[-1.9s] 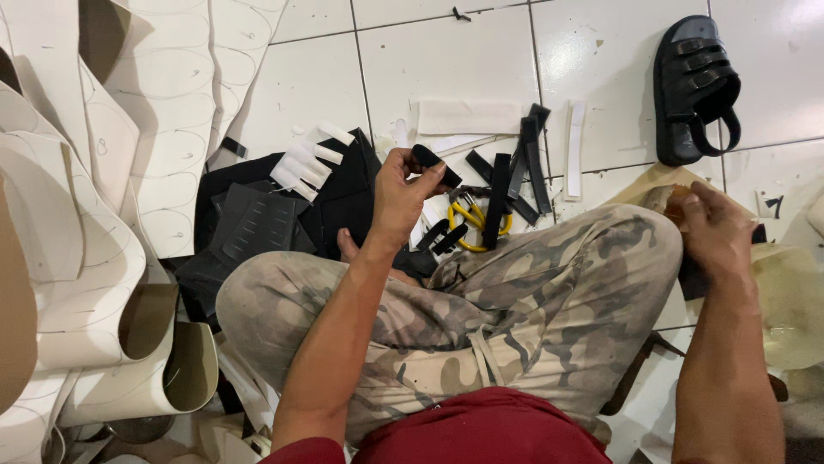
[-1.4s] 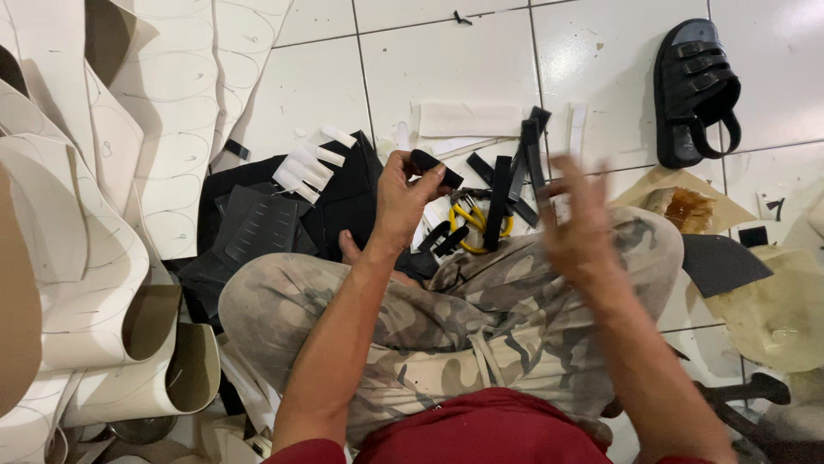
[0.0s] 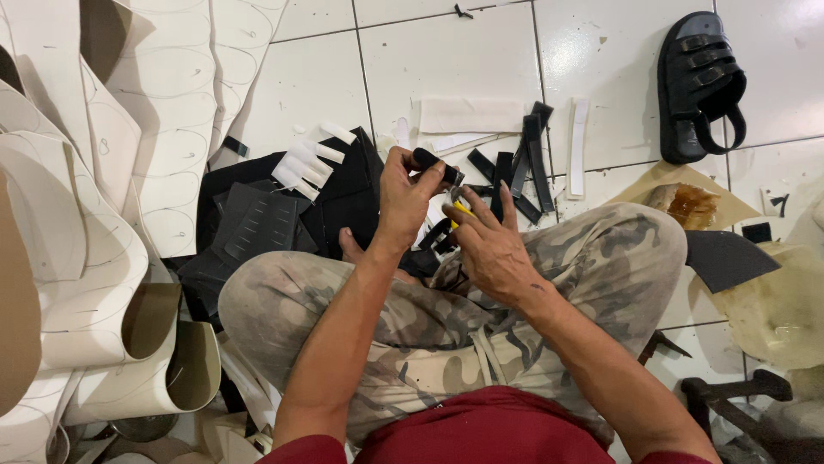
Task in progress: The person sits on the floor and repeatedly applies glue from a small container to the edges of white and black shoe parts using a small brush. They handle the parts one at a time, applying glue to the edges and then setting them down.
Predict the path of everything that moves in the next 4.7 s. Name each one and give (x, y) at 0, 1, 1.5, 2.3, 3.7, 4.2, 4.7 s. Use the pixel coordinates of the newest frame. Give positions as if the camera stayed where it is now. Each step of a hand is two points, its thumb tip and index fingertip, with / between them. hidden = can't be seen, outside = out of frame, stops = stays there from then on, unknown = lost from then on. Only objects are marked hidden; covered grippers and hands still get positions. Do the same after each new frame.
short black strap piece: (436, 166) (381, 155) hidden hidden hidden hidden hidden
short black strap piece: (434, 233) (434, 233) (447, 229) (446, 186) (444, 176) stops
black rectangular sheet: (727, 259) (727, 259) (774, 241) (700, 264) (731, 256) stops
left hand: (440, 162)/(425, 160) (402, 182)/(386, 167) (436, 232)/(436, 215) (451, 186)/(442, 178) (457, 175)/(445, 169) stops
right hand: (460, 235)/(456, 239) (728, 194)/(735, 180) (664, 227)/(692, 183) (742, 220)/(743, 208) (489, 214)/(490, 215) (482, 225)/(478, 228) (482, 220)/(476, 221)

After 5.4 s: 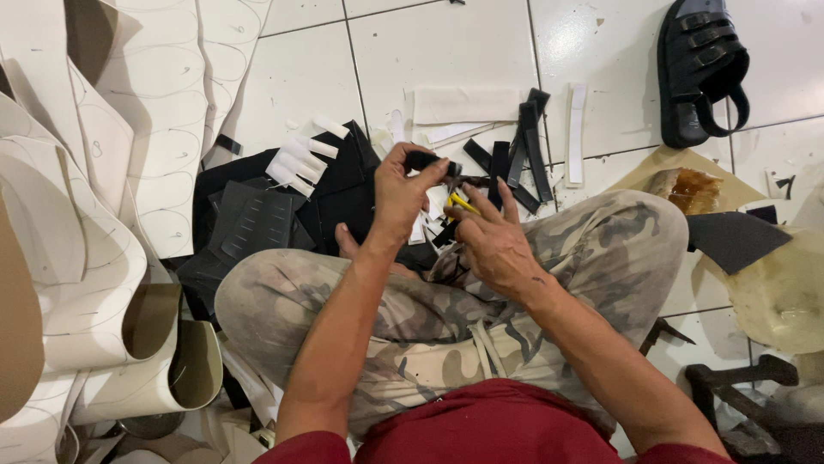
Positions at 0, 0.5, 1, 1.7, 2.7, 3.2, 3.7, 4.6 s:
short black strap piece: (433, 164) (365, 151) hidden hidden hidden hidden hidden hidden
short black strap piece: (445, 233) (445, 233) (445, 233) hidden (445, 168) (447, 168) (449, 168) (414, 158)
black rectangular sheet: (735, 238) (735, 238) (774, 241) (701, 233) (740, 221) stops
left hand: (444, 161)/(429, 156) (375, 175)/(361, 161) (418, 197)/(407, 190) (449, 228)/(450, 217) (453, 165)/(439, 161) (455, 165)/(442, 161) (456, 166)/(441, 161) (421, 163)/(413, 158)
right hand: (462, 233)/(462, 237) (551, 186)/(550, 164) (695, 185)/(733, 160) (728, 193)/(734, 171) (515, 206)/(510, 185) (484, 220)/(483, 223) (486, 214)/(482, 214) (549, 189)/(545, 173)

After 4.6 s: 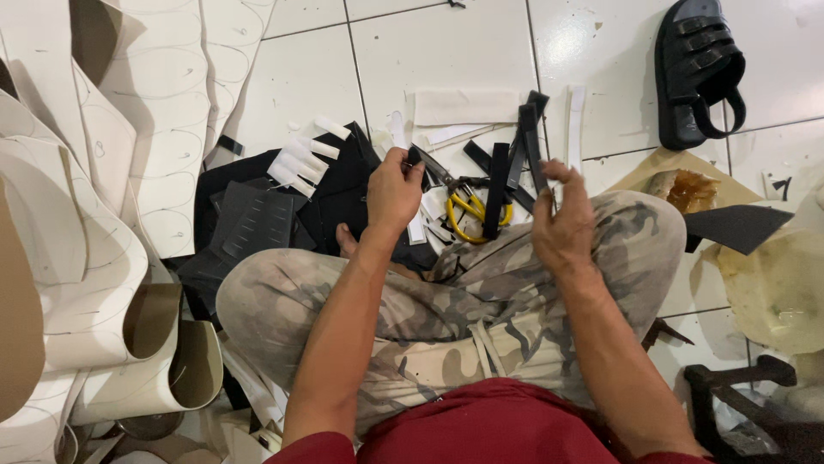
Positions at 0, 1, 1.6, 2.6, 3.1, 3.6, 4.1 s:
short black strap piece: (413, 160) (424, 174) (425, 168) (413, 194) stops
long white strip: (400, 139) (400, 139) (400, 139) (400, 139) (400, 139) (404, 164) (397, 194)
left hand: (420, 165)/(412, 160) (421, 186)/(419, 181) (422, 170)/(413, 163) (375, 185)/(369, 180) (356, 175)/(351, 169) (411, 171)/(393, 162) (397, 179)/(386, 159)
right hand: (546, 190)/(542, 174) (623, 137)/(639, 123) (566, 138)/(604, 108) (572, 137)/(591, 108) (536, 169)/(551, 144) (523, 165)/(535, 143) (522, 165)/(535, 141)

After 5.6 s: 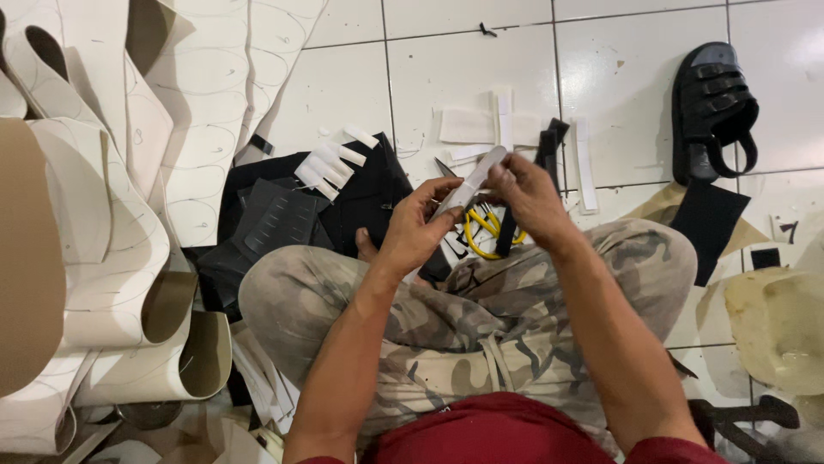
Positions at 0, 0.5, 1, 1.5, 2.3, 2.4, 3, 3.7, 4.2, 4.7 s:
short white strap piece: (474, 178) (496, 177) (486, 182) (529, 175) (465, 211) (468, 212) stops
long white strip: (444, 213) (468, 214) (470, 248) (467, 305) (468, 282) stops
black rectangular sheet: (708, 226) (708, 226) (708, 226) (708, 226) (708, 226) (708, 226) (766, 221) (778, 265) (727, 230) (716, 225)
left hand: (461, 212)/(459, 182) (469, 213)/(485, 189) (478, 211)/(475, 211) (479, 263)/(475, 249) (475, 218)/(463, 218) (479, 218)/(465, 219) (478, 219)/(464, 222) stops
right hand: (493, 166)/(489, 166) (489, 180)/(490, 191) (478, 180)/(485, 189) (532, 167)/(525, 179) (601, 180)/(607, 164) (635, 175)/(643, 163) (708, 217)/(739, 189) (712, 236)/(720, 230) (698, 242)/(694, 233) (675, 256)/(706, 200)

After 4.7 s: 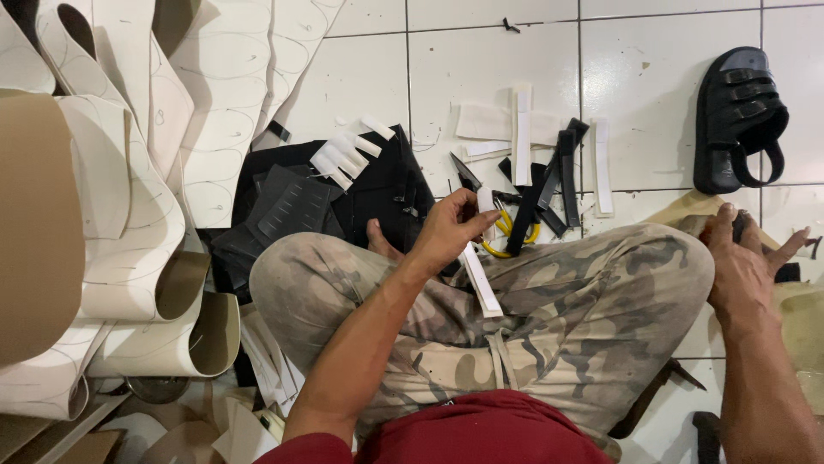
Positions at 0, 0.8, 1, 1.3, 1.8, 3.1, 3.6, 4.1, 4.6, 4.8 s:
short white strap piece: (487, 206) (482, 200) (479, 199) (473, 190) (470, 185) (468, 191) (406, 151) (398, 138) stops
black rectangular sheet: (739, 229) (763, 260) (729, 258) (749, 239) (749, 239) (749, 239) (749, 239) (737, 227) (728, 232) (730, 232)
left hand: (497, 212)/(482, 218) (492, 207)/(482, 207) (488, 202)/(479, 203) (481, 189)/(470, 185) (475, 183)/(464, 180) (471, 188)/(457, 188) (412, 153)/(403, 154) (399, 133)/(390, 132) (389, 139)/(378, 125) (396, 135)/(381, 119)
right hand: (692, 260)/(729, 204) (711, 233)/(736, 223) (765, 225)/(784, 204) (732, 222)/(747, 197) (499, 240)/(494, 231) (497, 243)/(492, 239) (768, 229)/(815, 222) (713, 245)/(730, 230) (719, 257)/(727, 254) (723, 259)/(729, 257)

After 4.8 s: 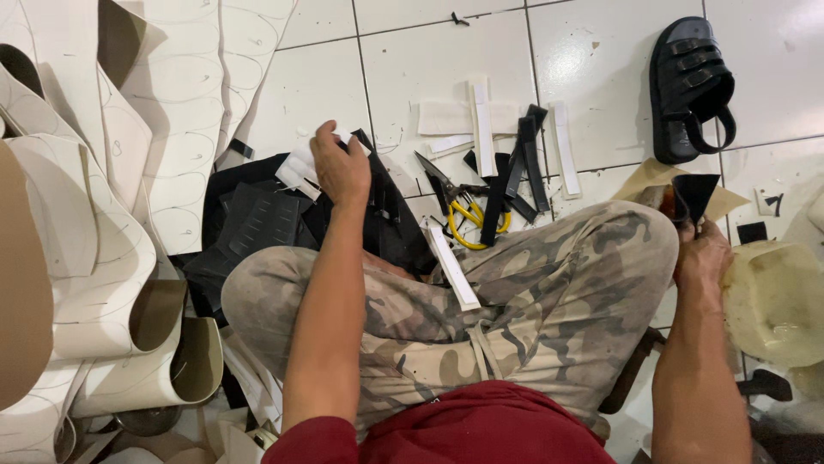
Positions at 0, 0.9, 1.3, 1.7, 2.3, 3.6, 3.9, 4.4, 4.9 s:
short black strap piece: hidden hidden hidden hidden hidden (375, 166) (373, 165) (413, 193) (423, 199)
long black strip: (533, 164) (533, 164) (533, 163) (526, 179) (488, 264) (517, 248) (516, 250) (513, 253) (479, 265)
left hand: (351, 138)/(335, 124) (434, 213)/(429, 202) (436, 207)/(428, 200) (453, 198)/(447, 181) (462, 225)/(464, 230) (379, 176)/(369, 176) (380, 169)/(370, 176) (413, 191)/(404, 191) (425, 196)/(414, 194)
right hand: (689, 225)/(695, 223) (605, 153)/(614, 136) (526, 162)/(547, 148) (521, 168)/(522, 165) (473, 253)/(474, 211) (512, 219)/(514, 198) (509, 223)/(512, 204) (503, 230)/(502, 215) (464, 246)/(462, 234)

